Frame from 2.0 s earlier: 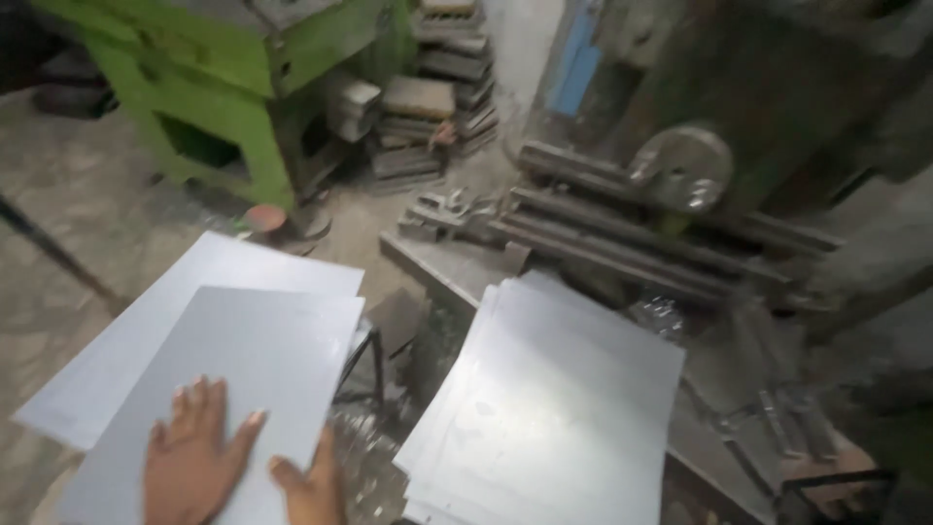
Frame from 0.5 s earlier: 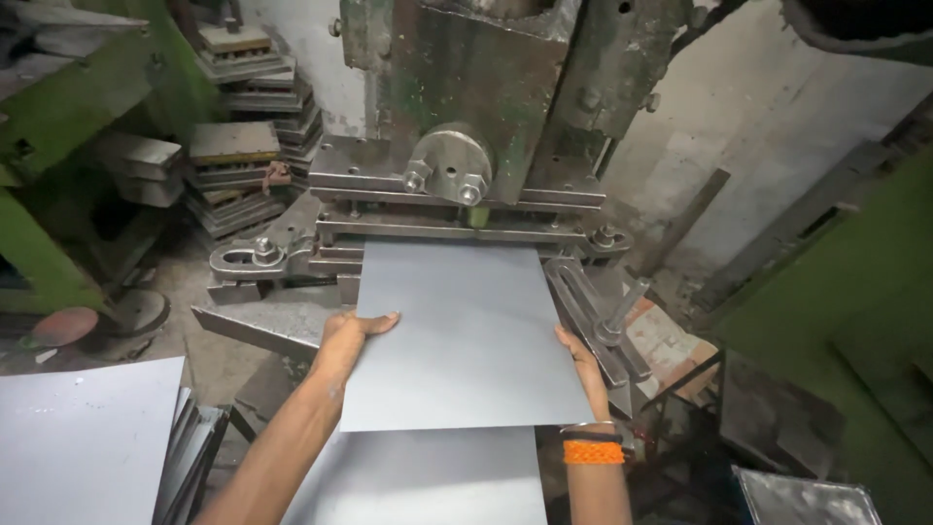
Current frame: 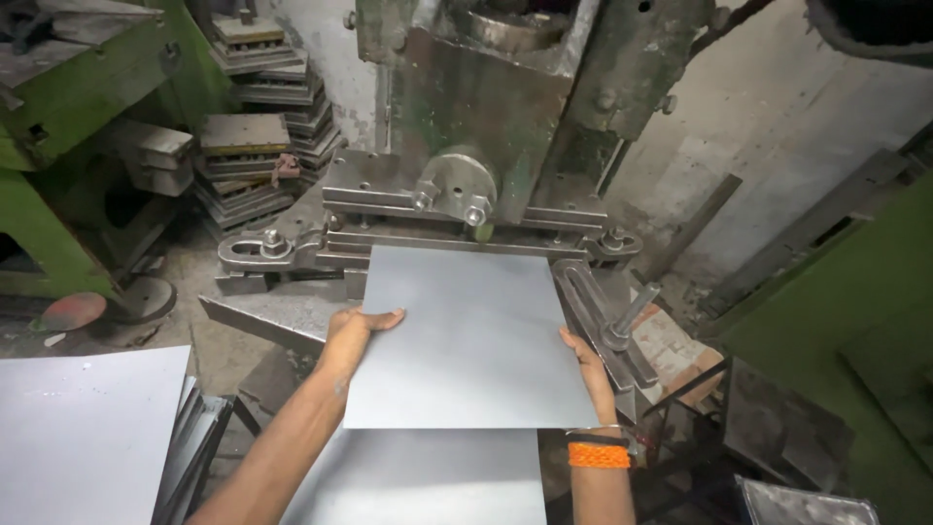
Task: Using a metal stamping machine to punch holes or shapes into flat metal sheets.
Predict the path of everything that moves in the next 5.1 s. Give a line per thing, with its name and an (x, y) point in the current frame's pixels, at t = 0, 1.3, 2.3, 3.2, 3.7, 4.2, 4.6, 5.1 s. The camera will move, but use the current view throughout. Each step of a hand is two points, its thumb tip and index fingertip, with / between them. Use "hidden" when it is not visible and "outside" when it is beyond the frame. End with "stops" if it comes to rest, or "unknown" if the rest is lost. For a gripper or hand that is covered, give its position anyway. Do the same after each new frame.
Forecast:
flat grey metal sheet: (464, 330) (461, 390) (472, 338) (475, 344) (427, 431) (445, 434) stops
flat grey metal sheet: (80, 440) (80, 440) (80, 440) (80, 440) (80, 440) outside outside outside
left hand: (405, 323)/(390, 310) (346, 396)/(374, 373) (403, 320)/(392, 305) (404, 321)/(399, 313) (213, 344)/(171, 314) (180, 487)/(124, 452) (199, 414)/(159, 385) (217, 352)/(220, 344)
right hand: (559, 350)/(556, 331) (542, 409)/(553, 377) (577, 345)/(571, 334) (558, 355)/(563, 342) (484, 439)/(517, 375) outside outside outside

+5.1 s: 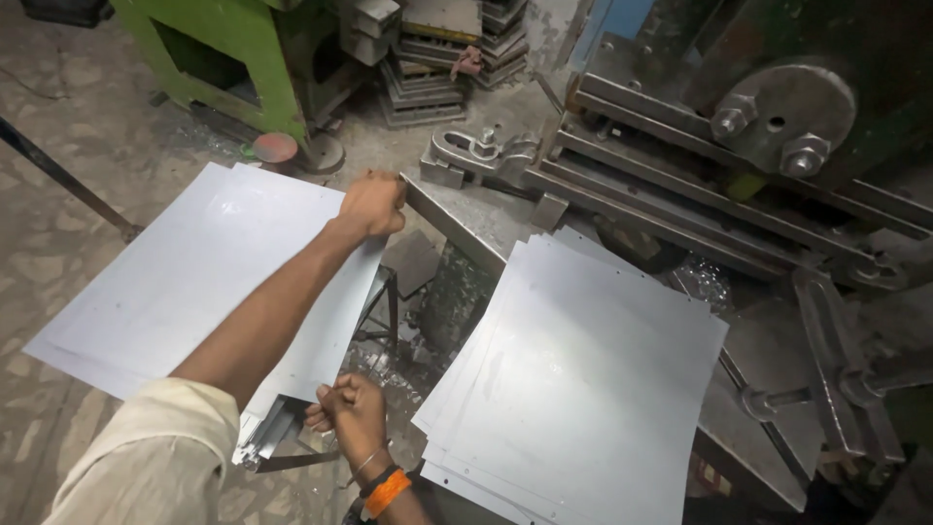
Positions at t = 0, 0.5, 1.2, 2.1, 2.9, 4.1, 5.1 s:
flat grey metal sheet: (241, 277) (249, 271) (277, 332) (719, 328) (689, 300) (622, 430) (714, 328)
left hand: (389, 217)/(392, 211) (389, 210)/(398, 205) (264, 316)/(274, 291) (579, 272)/(571, 250) (584, 263)/(568, 238) (488, 299)/(545, 311) (594, 264)/(577, 242)
right hand: (326, 391)/(329, 392) (324, 392)/(325, 393) (319, 370)/(334, 329) (758, 363)/(756, 346) (748, 348)/(736, 338) (667, 340)/(646, 284) (772, 355)/(768, 340)

